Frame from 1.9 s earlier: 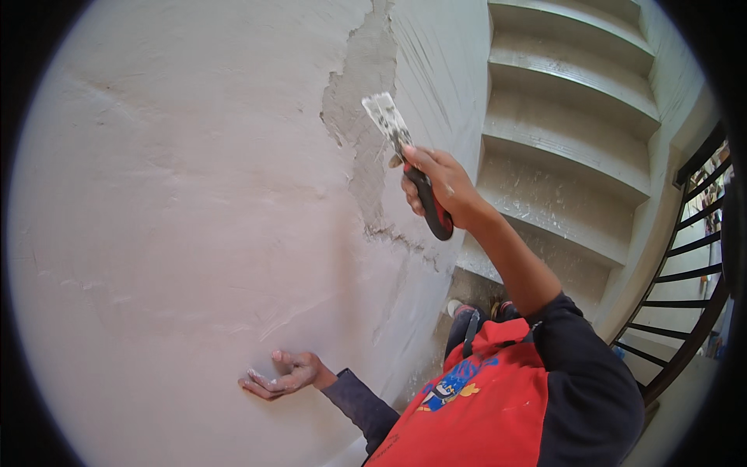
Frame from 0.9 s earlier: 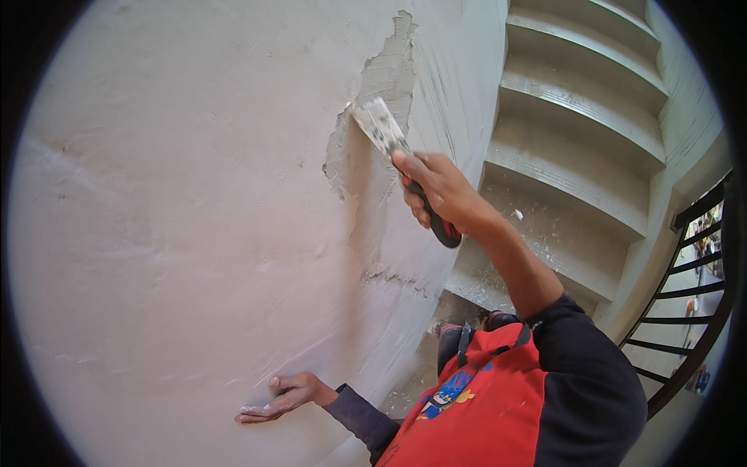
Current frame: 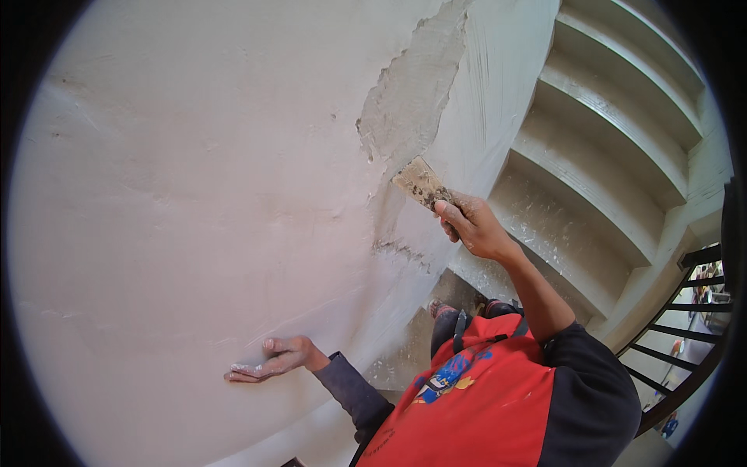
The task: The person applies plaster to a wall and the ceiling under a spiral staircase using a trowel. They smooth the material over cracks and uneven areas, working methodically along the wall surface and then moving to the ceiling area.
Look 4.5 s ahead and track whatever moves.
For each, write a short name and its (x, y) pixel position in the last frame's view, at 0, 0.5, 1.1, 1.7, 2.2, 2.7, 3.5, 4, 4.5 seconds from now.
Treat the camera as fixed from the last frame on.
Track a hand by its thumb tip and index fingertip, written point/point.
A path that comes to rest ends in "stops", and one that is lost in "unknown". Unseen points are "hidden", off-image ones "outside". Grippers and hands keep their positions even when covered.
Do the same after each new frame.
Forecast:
putty knife with red and black handle: (444, 205) (424, 209) (429, 210) (426, 215) (415, 216) (409, 211) (423, 213) (423, 213) (419, 205)
right hand: (436, 200)/(443, 219) (406, 203)/(421, 224) (411, 207)/(429, 224) (405, 214)/(413, 224) (399, 217)/(411, 226) (396, 212)/(407, 218) (397, 207)/(419, 230) (401, 205)/(421, 230) (401, 200)/(424, 226)

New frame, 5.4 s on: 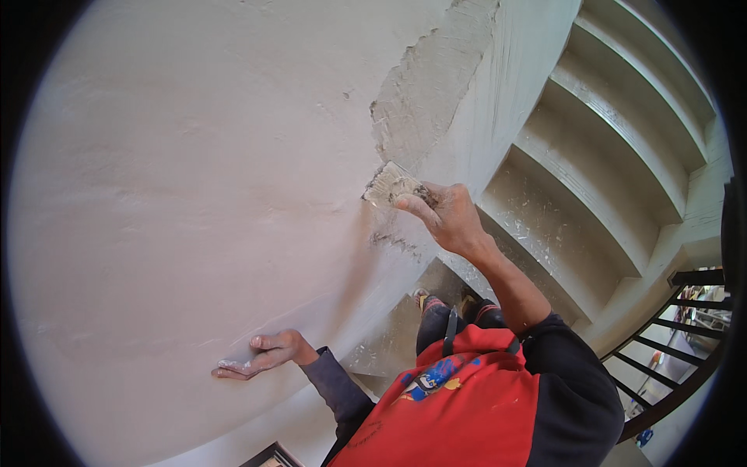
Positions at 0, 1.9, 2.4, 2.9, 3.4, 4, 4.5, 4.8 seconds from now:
putty knife with red and black handle: (421, 200) (487, 297) (465, 328) (456, 231) (427, 172) (432, 167) (427, 170) (407, 205)
left hand: (247, 341)/(220, 364) (307, 332)/(274, 339) (433, 332)/(439, 323) (429, 239)/(439, 225) (407, 187)/(421, 165) (415, 181)/(421, 152) (411, 189)/(417, 158) (392, 211)/(399, 187)
right hand: (400, 207)/(418, 216) (477, 304)/(483, 310) (459, 345)/(466, 346) (477, 245)/(469, 240) (442, 179)/(448, 167) (441, 171)/(447, 157) (447, 168)/(448, 156) (427, 199)/(425, 194)

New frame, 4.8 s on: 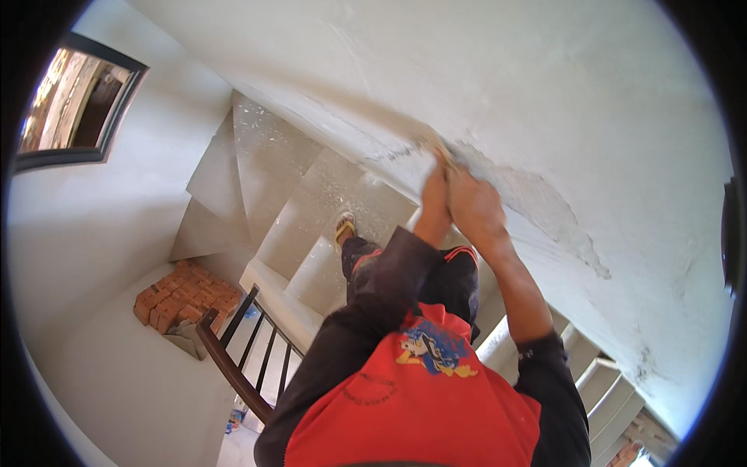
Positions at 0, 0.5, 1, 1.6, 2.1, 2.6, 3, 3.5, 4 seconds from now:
putty knife with red and black handle: (449, 166) (485, 184) (474, 183) (477, 179) (475, 176) (463, 170) (464, 170) (462, 167) (427, 162)
left hand: (444, 153)/(464, 159) (467, 168)/(492, 178) (461, 166)/(484, 177) (455, 162)/(479, 166) (460, 161)/(484, 172) (450, 158)/(474, 164) (449, 153)/(473, 162) (443, 150)/(466, 159) (414, 151)/(439, 158)
right hand: (456, 183)/(458, 180) (488, 196)/(494, 201) (478, 195)/(486, 201) (477, 191)/(483, 195) (475, 198)/(480, 198) (469, 195)/(476, 196) (468, 189)/(473, 189) (464, 186)/(468, 187) (431, 181)/(436, 183)

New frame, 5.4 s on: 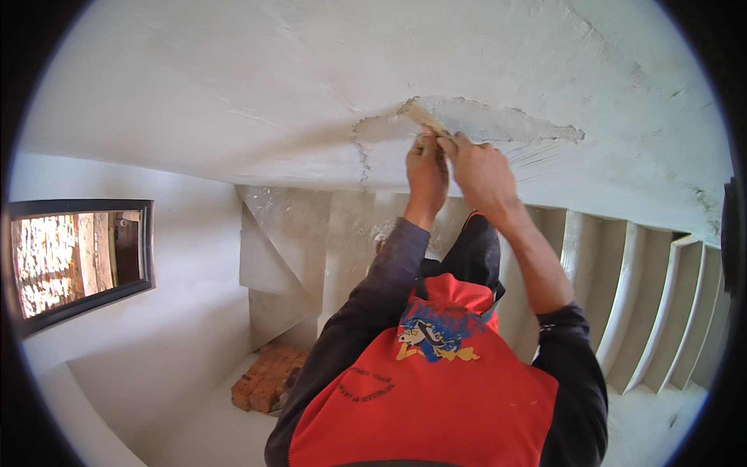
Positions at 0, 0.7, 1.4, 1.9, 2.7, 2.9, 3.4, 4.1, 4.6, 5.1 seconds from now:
putty knife with red and black handle: (446, 138) (457, 155) (446, 157) (447, 156) (446, 152) (453, 157) (449, 150) (441, 145) (447, 145) (460, 151)
left hand: (428, 128)/(442, 135) (431, 146)/(449, 152) (433, 136)/(438, 148) (435, 133)/(438, 148) (435, 129)/(436, 144) (436, 134)/(440, 152) (435, 131)/(436, 149) (429, 117)/(432, 137) (431, 119)/(431, 145) (460, 136)/(456, 144)
right hand: (446, 144)/(461, 150) (455, 164)/(463, 166) (442, 154)/(439, 165) (443, 154)/(439, 165) (442, 152)/(437, 156) (444, 155)/(443, 159) (444, 153)/(441, 158) (438, 139)/(434, 144) (444, 144)/(433, 146) (465, 148)/(448, 166)

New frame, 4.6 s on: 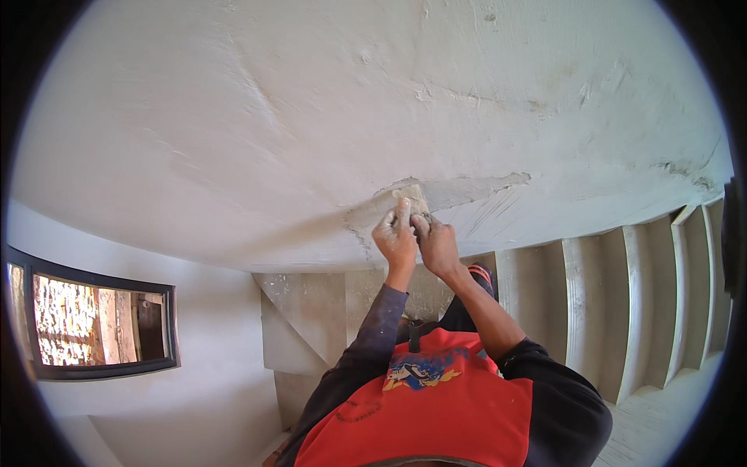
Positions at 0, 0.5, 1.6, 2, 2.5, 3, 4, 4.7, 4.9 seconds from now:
putty knife with red and black handle: (418, 217) (430, 219) (427, 229) (426, 216) (423, 222) (426, 226) (453, 292) (428, 288) (394, 269)
left hand: (398, 199)/(405, 220) (425, 208)/(426, 214) (422, 211)/(421, 229) (418, 201)/(417, 218) (418, 198)/(417, 215) (413, 202)/(410, 225) (363, 316)/(363, 319) (361, 346)/(364, 346) (373, 361)/(377, 359)
right hand: (415, 217)/(408, 221) (432, 216)/(424, 234) (427, 222)/(421, 230) (422, 217)/(418, 224) (419, 218)/(416, 223) (414, 219)/(413, 219) (456, 302)/(458, 288) (433, 295)/(424, 282) (414, 277)/(402, 264)

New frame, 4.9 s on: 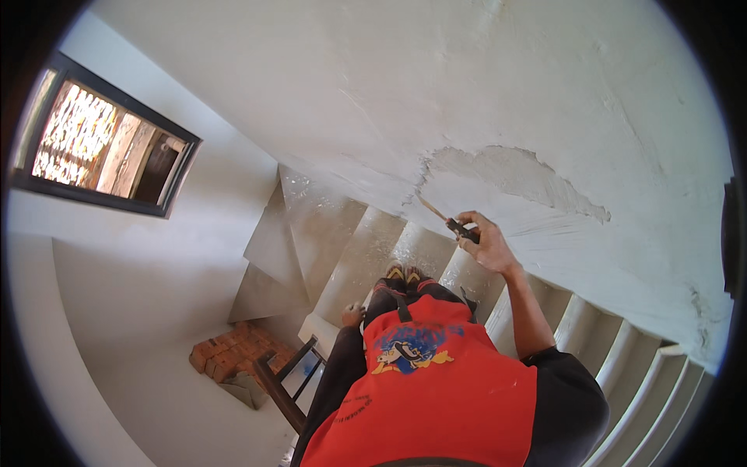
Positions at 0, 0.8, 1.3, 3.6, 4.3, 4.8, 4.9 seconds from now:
putty knife with red and black handle: (452, 224) (495, 209) hidden outside outside outside outside
left hand: (359, 300)/(363, 301) (368, 328)/(364, 324) (324, 341)/(330, 340) (328, 311)/(329, 313) (337, 324)/(335, 323) (335, 314)/(337, 314) (327, 312)/(332, 313)
right hand: (465, 241)/(461, 224) (489, 206)/(489, 193) unknown

